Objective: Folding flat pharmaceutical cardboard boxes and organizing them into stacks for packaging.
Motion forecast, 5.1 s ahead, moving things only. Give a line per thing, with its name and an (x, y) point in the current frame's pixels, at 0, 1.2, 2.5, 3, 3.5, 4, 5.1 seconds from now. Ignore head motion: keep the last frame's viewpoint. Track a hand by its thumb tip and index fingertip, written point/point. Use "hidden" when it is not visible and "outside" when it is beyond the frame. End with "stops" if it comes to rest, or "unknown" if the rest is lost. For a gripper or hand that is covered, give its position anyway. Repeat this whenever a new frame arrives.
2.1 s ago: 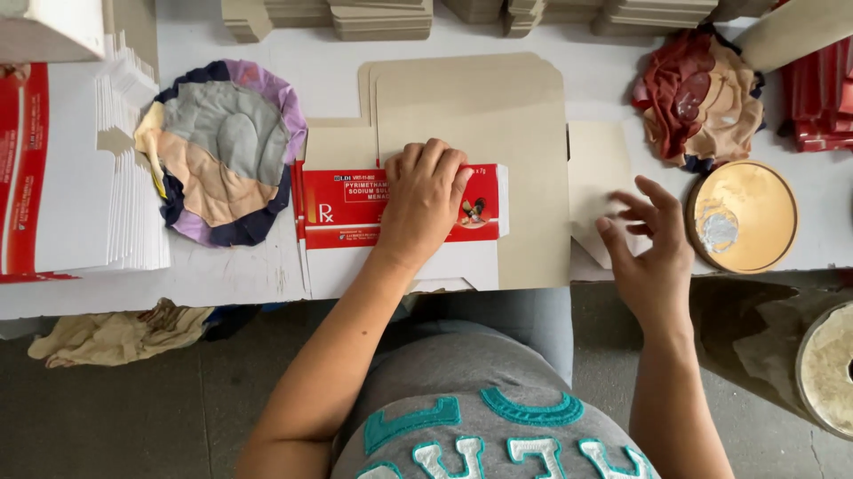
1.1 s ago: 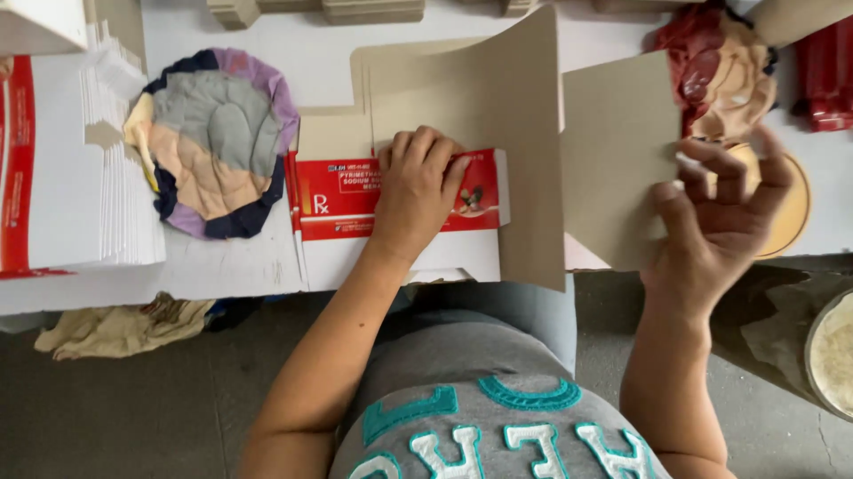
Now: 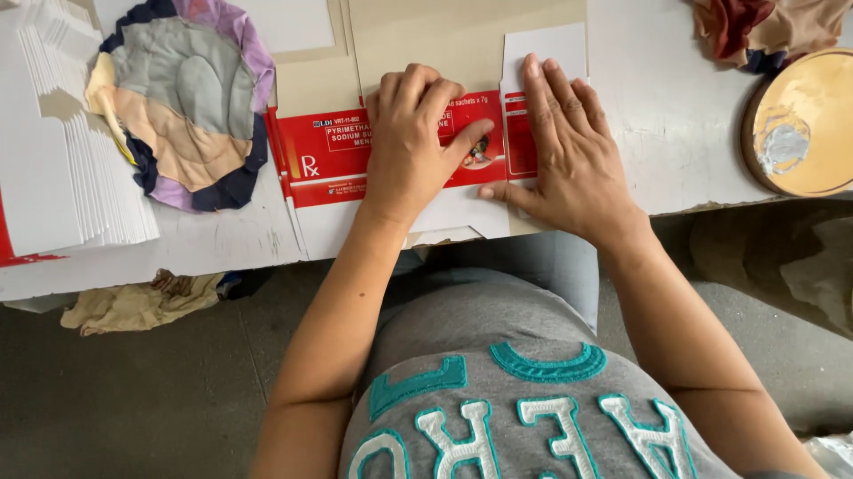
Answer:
round multicolored patchwork cloth pad: (183, 104) (204, 93) (215, 110) (188, 94) stops
red and white flat medicine carton: (433, 113) (451, 120) (445, 125) (441, 111) (436, 106) (445, 116) hidden
red and white flat medicine carton: hidden hidden hidden hidden hidden outside (476, 109)
left hand: (488, 124)/(460, 97) (275, 81)/(245, 31) (291, 122)/(284, 84) (380, 144)/(325, 87) (391, 144)/(323, 77) (296, 131)/(249, 75) (400, 143)/(356, 78)
right hand: (481, 189)/(541, 66) (532, 147)/(559, 66) (500, 177)/(568, 70) (477, 220)/(560, 63) (488, 60)/outside outside (504, 209)/(563, 69)

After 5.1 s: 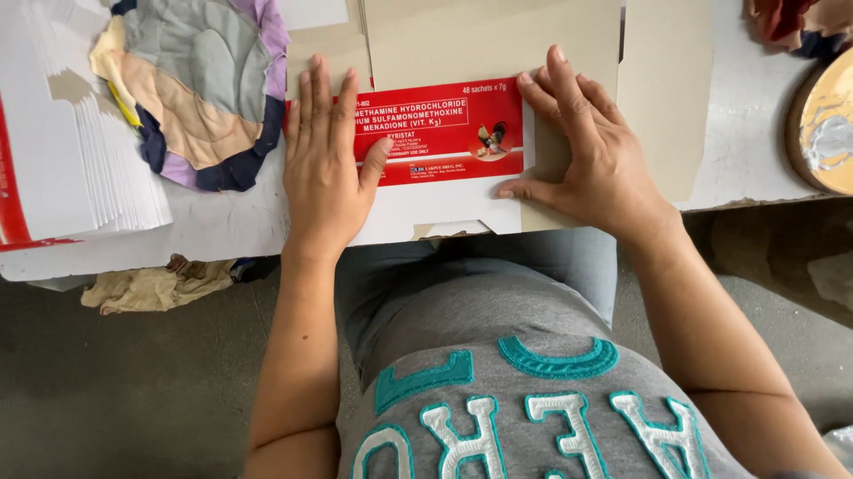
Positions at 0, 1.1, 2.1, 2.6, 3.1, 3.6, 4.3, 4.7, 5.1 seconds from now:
red and white flat medicine carton: (467, 104) (436, 113) (436, 110) (441, 115) (443, 108) (445, 103) (423, 101) stops
left hand: (390, 139)/(343, 73) (472, 113)/(451, 98) (474, 107)/(452, 89) (464, 106)/(454, 94) (459, 105)/(449, 98) (461, 101)/(451, 88) (461, 103)/(452, 83) (473, 117)/(451, 91) (481, 117)/(454, 86)
right hand: (497, 206)/(554, 61) (470, 173)/(493, 96) (477, 253)/(492, 183) (601, 174)/(662, 111) (607, 151)/(693, 66) (590, 226)/(678, 96) (521, 148)/(558, 61) (509, 129)/(520, 56) (467, 202)/(525, 53)

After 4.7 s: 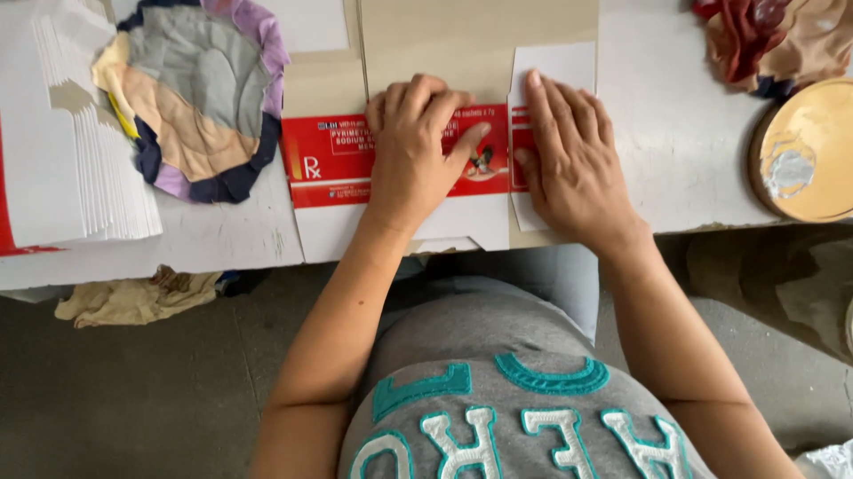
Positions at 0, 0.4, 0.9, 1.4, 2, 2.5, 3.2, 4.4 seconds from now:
red and white flat medicine carton: (440, 120) (444, 117) (443, 117) (442, 126) (453, 128) (457, 134) hidden hidden
red and white flat medicine carton: hidden hidden hidden hidden outside outside (505, 113) (486, 120)
left hand: (487, 133)/(466, 107) (494, 133)/(470, 103) (495, 130)/(466, 103) (493, 134)/(510, 87) (529, 197)/(517, 119) (531, 208)/(518, 112) (404, 142)/(401, 86) (393, 146)/(361, 83)
right hand: (522, 146)/(536, 77) (477, 215)/(540, 74) (476, 206)/(539, 73) (512, 147)/(543, 69) (544, 134)/(564, 51) outside (539, 194)/(564, 123) (511, 221)/(568, 113)

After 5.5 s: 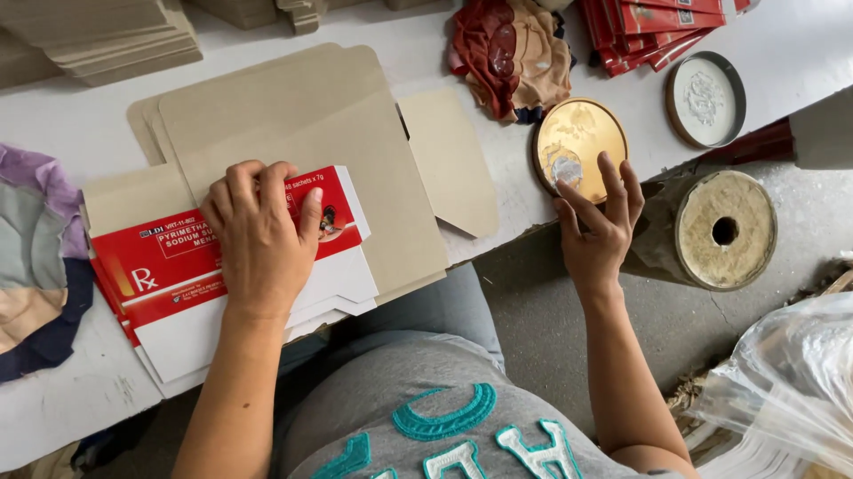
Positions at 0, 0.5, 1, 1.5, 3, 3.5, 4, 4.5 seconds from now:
left hand: (319, 193)/(289, 175) (325, 192)/(304, 170) (328, 197)/(308, 173) (325, 198)/(304, 173) stops
right hand: (559, 204)/(559, 185) (454, 225)/(467, 182) (345, 232)/(338, 173) (364, 284)/(354, 228) (357, 287)/(351, 228) (363, 297)/(357, 231) (369, 306)/(358, 246) (370, 298)/(358, 244)

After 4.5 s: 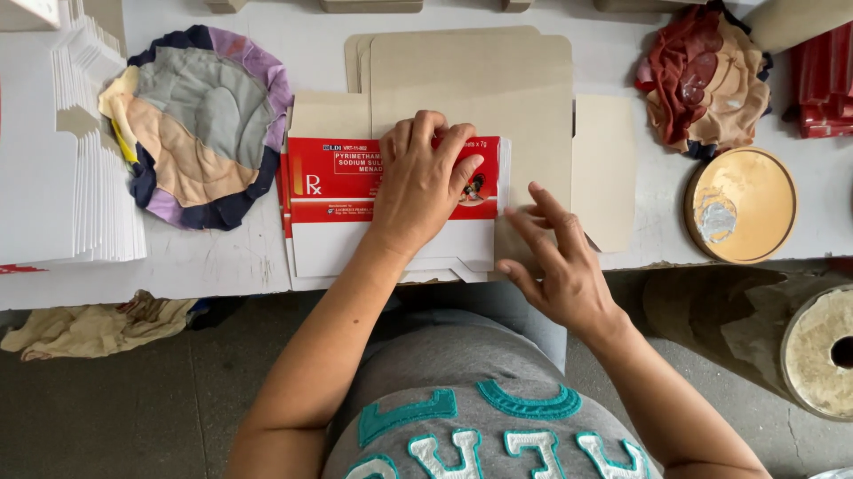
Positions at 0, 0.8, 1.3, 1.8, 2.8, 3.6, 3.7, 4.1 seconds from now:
round multicolored patchwork cloth pad: (197, 126) (197, 126) (197, 126) (197, 126) (216, 122) (465, 194) (465, 190) (462, 215)
red and white flat medicine carton: (453, 156) (459, 149) (458, 137) (441, 144) (462, 147) (458, 150) (460, 140) (459, 147)
left hand: (481, 160)/(469, 134) (468, 146)/(465, 135) (473, 141)/(467, 129) (471, 148)/(467, 135) (334, 119)/(315, 79) (533, 191)/(519, 154) (532, 198)/(518, 173) (528, 220)/(514, 204)
right hand: (493, 267)/(504, 213) (622, 196)/(700, 141) (640, 179)/(712, 139) (525, 174)/(540, 113) (508, 199)/(546, 122) (539, 190)/(588, 120) (537, 192)/(587, 123) (540, 188)/(599, 117)

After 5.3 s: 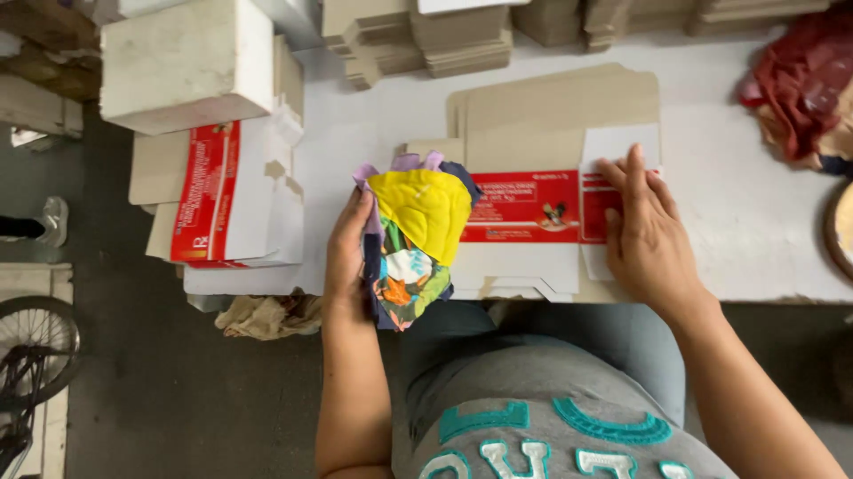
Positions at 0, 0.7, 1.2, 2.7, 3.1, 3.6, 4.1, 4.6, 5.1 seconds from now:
round multicolored patchwork cloth pad: (413, 237) (330, 192) stops
red and white flat medicine carton: (533, 186) (528, 180) (518, 184) (518, 188) (516, 187) hidden hidden hidden hidden
red and white flat medicine carton: (467, 4) (467, 4) (467, 4) (467, 4) outside (504, 199) (507, 188) (505, 188) (520, 168)
left hand: (362, 189)/(386, 170) (462, 189)/(446, 152) (475, 208)/(448, 182) (487, 222)/(473, 166) (461, 206)/(427, 140) (358, 178)/(358, 135) (477, 218)/(451, 174) (491, 231)/(459, 182) (537, 194)/(534, 168)
right hand: (613, 212)/(638, 150) (553, 272)/(630, 156) (550, 276)/(614, 161) (594, 184)/(614, 105) (641, 1)/outside (565, 296)/(548, 254) (554, 267)/(601, 171) (550, 286)/(607, 173) (544, 278)/(604, 178)

